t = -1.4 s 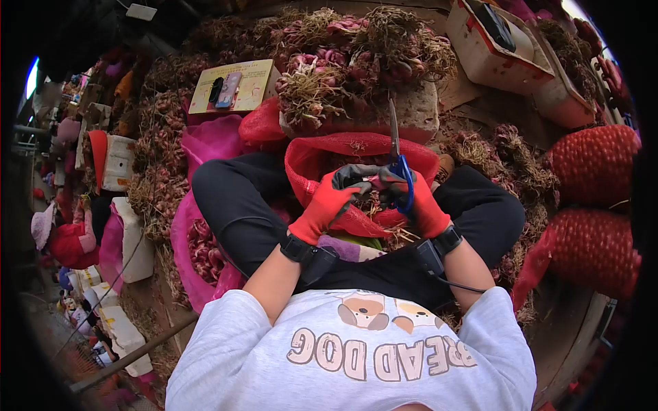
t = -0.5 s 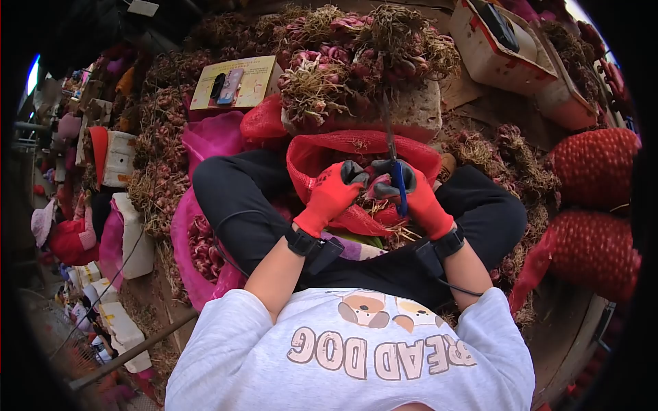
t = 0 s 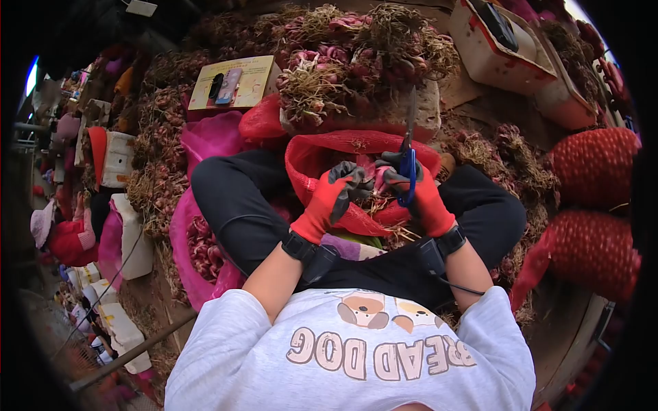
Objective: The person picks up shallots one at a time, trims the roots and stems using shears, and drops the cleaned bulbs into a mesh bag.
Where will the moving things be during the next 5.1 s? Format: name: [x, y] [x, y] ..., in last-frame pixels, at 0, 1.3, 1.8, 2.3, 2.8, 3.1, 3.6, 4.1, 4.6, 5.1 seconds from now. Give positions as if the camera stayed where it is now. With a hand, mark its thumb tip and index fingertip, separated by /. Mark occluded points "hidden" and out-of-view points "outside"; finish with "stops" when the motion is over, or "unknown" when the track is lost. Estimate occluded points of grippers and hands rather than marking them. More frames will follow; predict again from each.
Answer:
blue-handled shears: [407, 147] [383, 162] [383, 170] [403, 156] [391, 158] [380, 175] [381, 173] [382, 171] [385, 170] [381, 174]
single purple shallot: [368, 179] [335, 148] [336, 155] [368, 179] [357, 164] [332, 156] stops
left hand: [352, 174]/[358, 174] [330, 153]/[334, 145] [336, 168]/[334, 148] [372, 192]/[376, 171] [349, 164]/[355, 152] [334, 162]/[334, 145] [318, 153]/[338, 149] [318, 152]/[335, 148] [322, 149]/[337, 149] [325, 149]/[336, 146]
right hand: [392, 176]/[386, 158] [379, 186]/[393, 163] [386, 192]/[396, 175] [385, 177]/[387, 161] [384, 178]/[390, 166] [377, 190]/[388, 181] [378, 194]/[386, 182] [377, 191]/[391, 175] [380, 189]/[393, 178] [375, 191]/[389, 181]

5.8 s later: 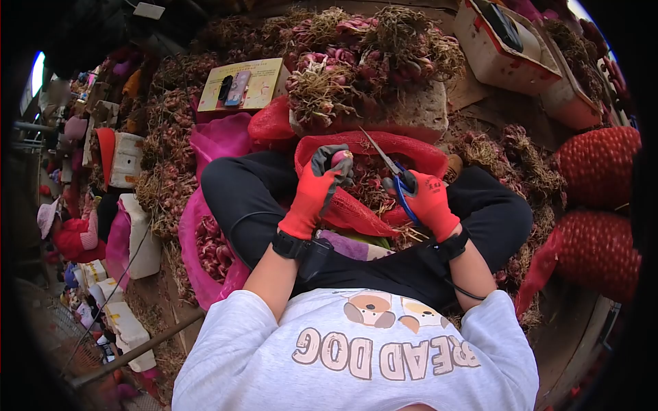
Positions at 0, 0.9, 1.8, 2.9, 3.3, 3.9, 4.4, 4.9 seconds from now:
blue-handled shears: [395, 171] [399, 148] [418, 128] [336, 130] [346, 108] [322, 112] [329, 126] [318, 126]
small shallot cluster with pale stems: hidden hidden hidden [282, 102] [278, 103] [281, 101] [277, 116] [269, 125]
left hand: [341, 167]/[345, 147] [225, 180]/[220, 170] [313, 54]/[301, 56] [289, 107]/[277, 96] [281, 100]/[275, 98] [272, 98]/[277, 98] [276, 126]/[274, 106] [264, 136]/[268, 110]
right hand: [389, 189]/[403, 183] [413, 177]/[419, 153] [431, 155]/[438, 134] [339, 130]/[333, 156] [345, 112]/[336, 126] [321, 117]/[318, 133] [330, 136]/[328, 150] [316, 135]/[317, 150]

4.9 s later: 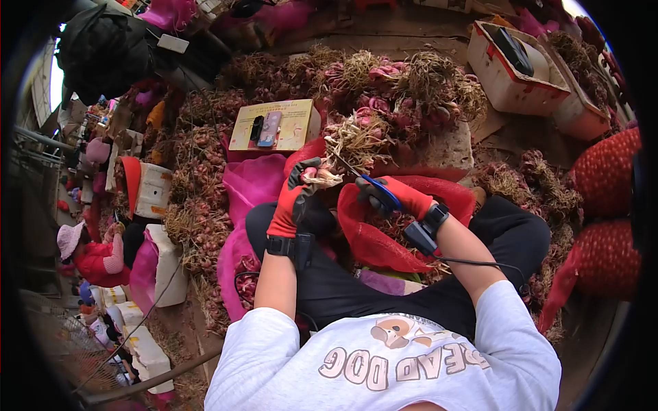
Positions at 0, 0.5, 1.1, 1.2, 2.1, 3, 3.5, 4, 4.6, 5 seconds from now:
blue-handled shears: [362, 177] [377, 173] [445, 181] [439, 179] [454, 174] [447, 180] [436, 188] [438, 187] [439, 189] [418, 209]
small shallot cluster with pale stems: [317, 176] [319, 176] [417, 204] [414, 202] [406, 202] [424, 205] [413, 202] [402, 204] [401, 201] [377, 184]
left hand: [312, 187]/[316, 161] [311, 181]/[320, 163] [400, 197]/[415, 197] [399, 198]/[413, 201] [402, 209]/[407, 192] [429, 210]/[430, 198] [398, 200]/[400, 190] [407, 216]/[402, 194] [385, 205]/[396, 200] [363, 199]/[365, 183]
right hand: [362, 186]/[361, 199] [375, 182]/[375, 192] [435, 201]/[430, 193] [431, 199]/[434, 187] [440, 198]/[434, 186] [435, 200]/[431, 191] [430, 207]/[423, 203] [427, 204]/[424, 203] [431, 204]/[427, 204] [414, 229]/[425, 210]

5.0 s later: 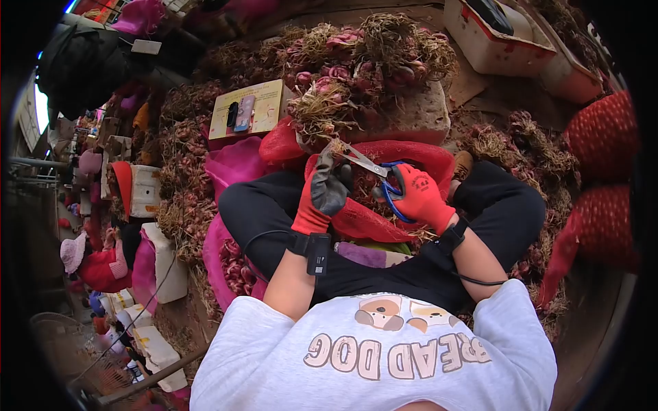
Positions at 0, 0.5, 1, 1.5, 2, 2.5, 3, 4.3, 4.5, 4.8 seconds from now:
blue-handled shears: [382, 172] [390, 174] [398, 182] [398, 178] [398, 182] [407, 162] [388, 174] [404, 163] [416, 158] [408, 162]
small shallot cluster with pale stems: [337, 150] [353, 162] [351, 164] [349, 160] [352, 161] [383, 176] [379, 182] [391, 174] stops
left hand: [323, 167]/[325, 151] [344, 167]/[345, 149] [348, 168]/[350, 152] [344, 169]/[343, 149] [348, 169]/[348, 152] [375, 183]/[382, 165] [373, 183]/[378, 172] [387, 181]/[387, 163] [388, 182]/[386, 165] [383, 192]/[390, 178]
right hand: [379, 193]/[392, 173] [389, 194]/[403, 183] [397, 202]/[411, 188] [398, 197]/[407, 181] [403, 200]/[415, 187] [393, 183]/[390, 172] [392, 190]/[393, 176] [396, 180]/[398, 166] [403, 179]/[400, 167] [401, 187]/[398, 175]

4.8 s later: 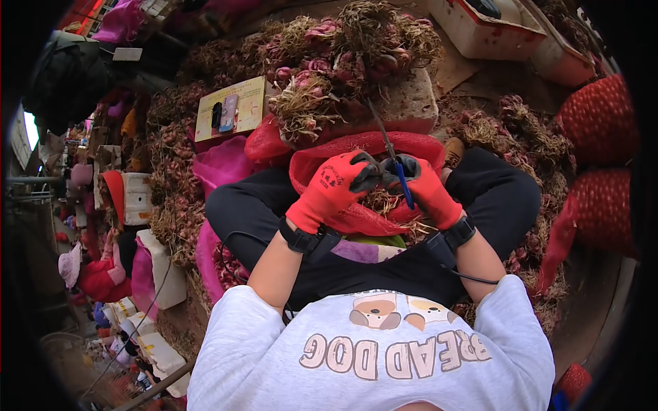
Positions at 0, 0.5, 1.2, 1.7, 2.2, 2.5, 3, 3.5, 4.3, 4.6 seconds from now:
blue-handled shears: [393, 155] [416, 137] [398, 155] [401, 155] [388, 157] [390, 155] [386, 151] [388, 153] [416, 139] [404, 147]
small shallot cluster with pale stems: [380, 172] [388, 159] [375, 162] [379, 167] [379, 170] [380, 172] [379, 169] [374, 177] [370, 169] [368, 174]
left hand: [368, 188]/[374, 173] [354, 200]/[350, 187] [378, 175]/[371, 154] [379, 178]/[379, 160] [378, 176]/[379, 162] [376, 176]/[381, 164] [384, 182]/[380, 164] [374, 181]/[384, 176] [351, 168]/[358, 161] [355, 163]/[367, 162]
right hand: [387, 181]/[383, 169] [402, 165]/[395, 149] [387, 176]/[387, 166] [390, 179]/[389, 170] [386, 178]/[386, 167] [390, 173]/[392, 166] [381, 178]/[381, 161] [384, 177]/[383, 170] [406, 162]/[395, 152] [396, 171]/[390, 160]

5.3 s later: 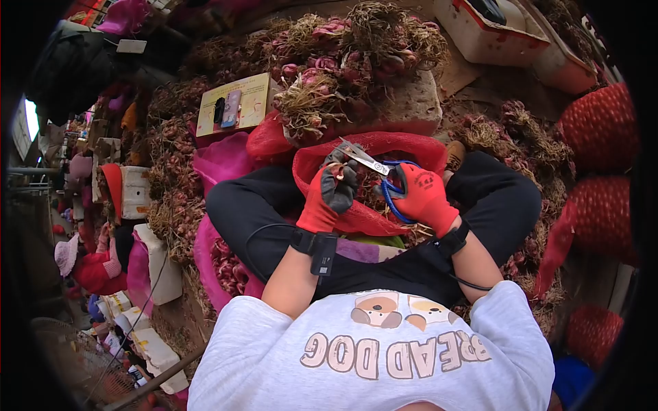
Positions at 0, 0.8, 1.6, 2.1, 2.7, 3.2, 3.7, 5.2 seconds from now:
blue-handled shears: [382, 170] [384, 166] [401, 158] [383, 161] [415, 151] [410, 153] [382, 171] [400, 154]
small shallot cluster with pale stems: [337, 166] [345, 164] [244, 183] [247, 212] [377, 170] [374, 172] [335, 153] [375, 178]
left hand: [336, 166]/[345, 150] [343, 152]/[340, 140] [237, 180]/[238, 165] [227, 192]/[246, 177] [358, 162]/[366, 146] [378, 183]/[373, 160] [345, 164]/[336, 146] [372, 193]/[379, 166]
right hand: [383, 190]/[397, 175] [389, 189]/[404, 172] [395, 177]/[409, 167] [378, 186]/[381, 174] [401, 172]/[395, 161] [397, 179]/[390, 175] [380, 191]/[396, 174] [390, 180]/[386, 175]

